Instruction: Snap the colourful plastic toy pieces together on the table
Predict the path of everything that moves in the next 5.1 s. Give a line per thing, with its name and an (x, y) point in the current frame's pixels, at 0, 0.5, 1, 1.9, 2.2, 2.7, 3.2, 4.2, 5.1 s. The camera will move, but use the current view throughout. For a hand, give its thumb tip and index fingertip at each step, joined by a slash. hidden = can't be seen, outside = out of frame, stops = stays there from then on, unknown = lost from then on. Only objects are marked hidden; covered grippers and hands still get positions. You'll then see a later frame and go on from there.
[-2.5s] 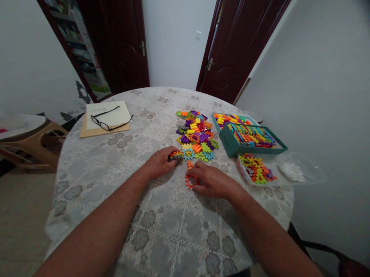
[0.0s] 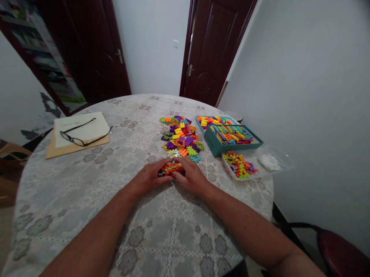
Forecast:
stack of orange, red and green toy pieces: (170, 168) (169, 171) (170, 171) (237, 132) (260, 133) (254, 137) stops
stack of green, purple and blue toy pieces: hidden hidden hidden hidden hidden hidden hidden (189, 151) (163, 164)
left hand: (172, 178)/(175, 160) (172, 180)/(171, 156) (173, 177)/(173, 157) (173, 174)/(173, 163) (173, 173)/(172, 164) (172, 172)/(172, 164) (171, 171)/(171, 164) (169, 173)/(171, 164) (164, 163)/(165, 164)
right hand: (175, 173)/(171, 160) (172, 178)/(169, 169) (168, 180)/(165, 168) (234, 135)/(235, 128) (260, 136)/(259, 131) (258, 140)/(253, 135) (217, 153)/(213, 148) (194, 150)/(191, 146) (179, 162)/(179, 161)

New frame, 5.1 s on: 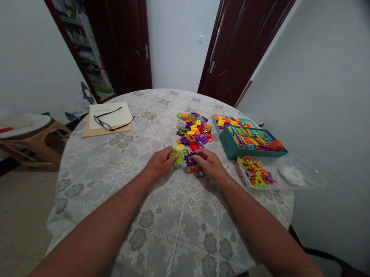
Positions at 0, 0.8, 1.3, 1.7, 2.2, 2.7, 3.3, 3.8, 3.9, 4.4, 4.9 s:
stack of green, purple and blue toy pieces: (176, 157) (182, 160) (179, 162) (179, 162) (183, 164) stops
left hand: (178, 156)/(178, 157) (178, 169)/(185, 159) (174, 167)/(183, 160) (178, 170)/(184, 161) (179, 169)/(184, 163) (181, 170)/(186, 163) (180, 170)/(184, 165) (180, 171)/(184, 167) (181, 171)/(184, 167) (179, 171)/(183, 162) (179, 169)/(184, 162)
right hand: (193, 157)/(193, 156) (190, 157)/(188, 156) (185, 166)/(179, 162) (185, 166)/(181, 162) (200, 163)/(201, 154) (207, 153)/(204, 153) (189, 164)/(185, 165) (188, 162)/(185, 158) (189, 161)/(187, 159) (191, 161)/(189, 162) (187, 162)/(187, 165)

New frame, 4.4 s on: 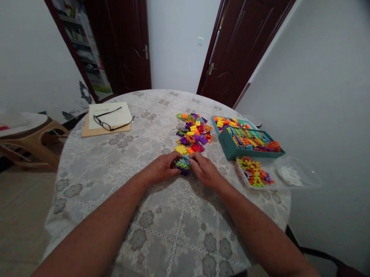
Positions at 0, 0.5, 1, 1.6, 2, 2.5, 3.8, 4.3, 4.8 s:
stack of green, purple and blue toy pieces: (183, 164) (181, 165) (183, 163) (271, 134) (267, 142) stops
orange triangle toy piece: (194, 165) (194, 165) (194, 165) (194, 165) (194, 165) (194, 165) (182, 161) (214, 156) (260, 168)
lime green triangle toy piece: (199, 160) (199, 160) (199, 160) (199, 160) (199, 160) (199, 160) (192, 163) (212, 154) (259, 166)
left hand: (179, 171)/(183, 162) (179, 169)/(184, 162) (181, 168)/(184, 160) (180, 166)/(182, 160) stops
right hand: (191, 161)/(189, 162) (186, 162)/(187, 165) (185, 168)/(183, 158) (269, 133)/(273, 133) (278, 138)/(278, 136) (209, 164)/(207, 157) (188, 167)/(189, 167) (208, 158)/(209, 153) (261, 167)/(259, 164)

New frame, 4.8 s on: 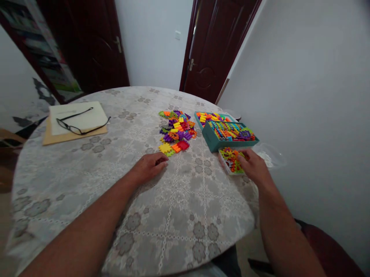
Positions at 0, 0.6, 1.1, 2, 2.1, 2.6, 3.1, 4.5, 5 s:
solid yellow square toy piece: (165, 148) (165, 148) (165, 148) (161, 157) (161, 157) (162, 156) (163, 155) (161, 158) (162, 159)
solid red square toy piece: (183, 145) (183, 145) (186, 145) (191, 147) (192, 147) (186, 156) hidden (187, 157) (187, 157)
orange ridged toy block: (176, 148) (176, 148) (176, 148) (176, 148) (176, 148) (176, 148) (172, 158) (192, 144) hidden
left hand: (166, 164)/(167, 163) (158, 157)/(161, 153) (159, 158)/(162, 154) (159, 164)/(163, 154) stops
right hand: (239, 156)/(237, 153) (207, 156)/(204, 149) (181, 155)/(175, 146) (189, 144)/(188, 141) (189, 145)/(187, 144) (186, 151)/(183, 152) (177, 160)/(172, 152) (193, 146)/(193, 140) (187, 140)/(184, 134)

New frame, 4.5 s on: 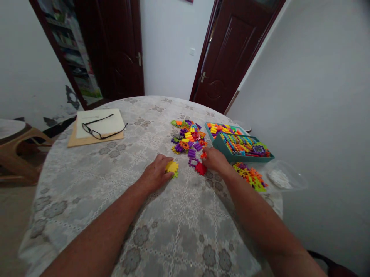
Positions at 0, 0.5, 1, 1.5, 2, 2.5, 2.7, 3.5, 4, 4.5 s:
orange ridged toy block: (203, 155) hidden hidden hidden (199, 144) hidden hidden hidden hidden hidden
purple ridged toy block: (192, 154) (192, 154) (192, 154) (189, 153) (199, 136) hidden hidden hidden hidden hidden
yellow square frame toy piece: hidden hidden hidden hidden hidden hidden hidden (185, 155) (189, 177) (189, 177)
right hand: (205, 157)/(204, 151) (198, 150)/(196, 144) (198, 148)/(199, 148) (190, 157)/(190, 156) (200, 141)/(201, 141) unknown

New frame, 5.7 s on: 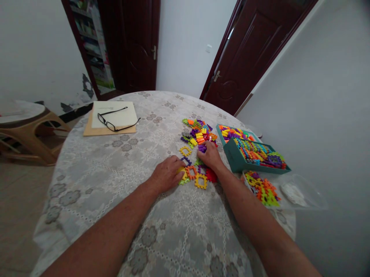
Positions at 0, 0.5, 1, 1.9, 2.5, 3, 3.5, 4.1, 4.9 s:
bunch of purple and yellow ridged toy blocks: (202, 148) (198, 142) (205, 137) (209, 132) (195, 147) (218, 134) (245, 130) hidden hidden
yellow square frame toy piece: (186, 152) (186, 152) (186, 152) (186, 152) (186, 152) (186, 152) (186, 152) (186, 152) (199, 157)
right hand: (200, 151)/(201, 145) (196, 143)/(197, 139) (202, 138)/(205, 138) (209, 138)/(211, 134) (196, 152)/(197, 149) (218, 139)/(219, 136) (244, 126)/(248, 126) (205, 145)/(197, 140) (207, 161)/(204, 155)

